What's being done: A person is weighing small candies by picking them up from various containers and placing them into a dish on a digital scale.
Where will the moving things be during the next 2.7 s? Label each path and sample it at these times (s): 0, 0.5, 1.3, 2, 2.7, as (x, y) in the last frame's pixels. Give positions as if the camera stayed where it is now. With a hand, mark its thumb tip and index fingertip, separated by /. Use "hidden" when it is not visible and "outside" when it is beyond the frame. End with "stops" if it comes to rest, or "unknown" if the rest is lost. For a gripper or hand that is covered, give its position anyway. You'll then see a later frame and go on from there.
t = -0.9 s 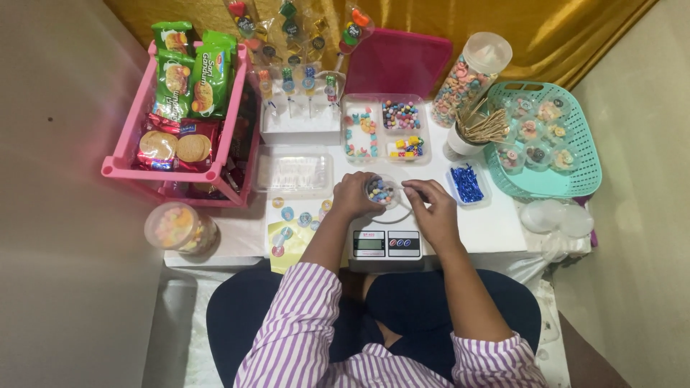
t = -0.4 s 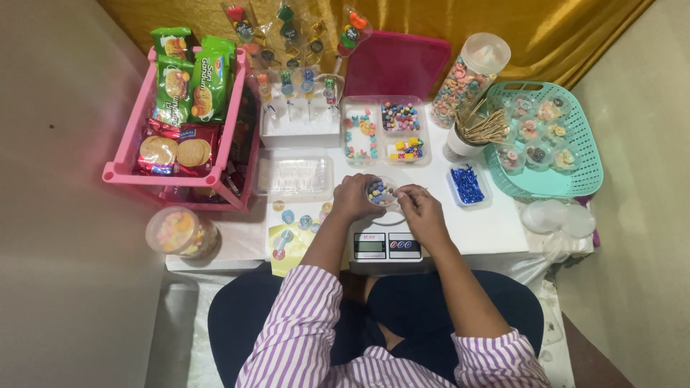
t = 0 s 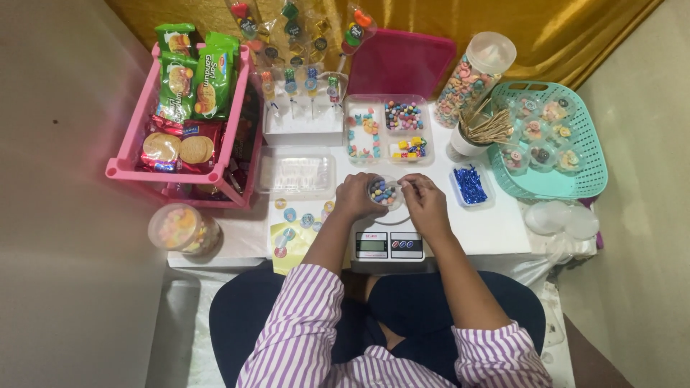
small clear plastic spoon: (397, 186) (391, 190) (431, 122) (411, 105) (405, 113)
right hand: (406, 184)/(400, 186) (399, 191)/(394, 190) (436, 126)/(434, 120) (417, 112)/(414, 105) (409, 120)/(408, 116)

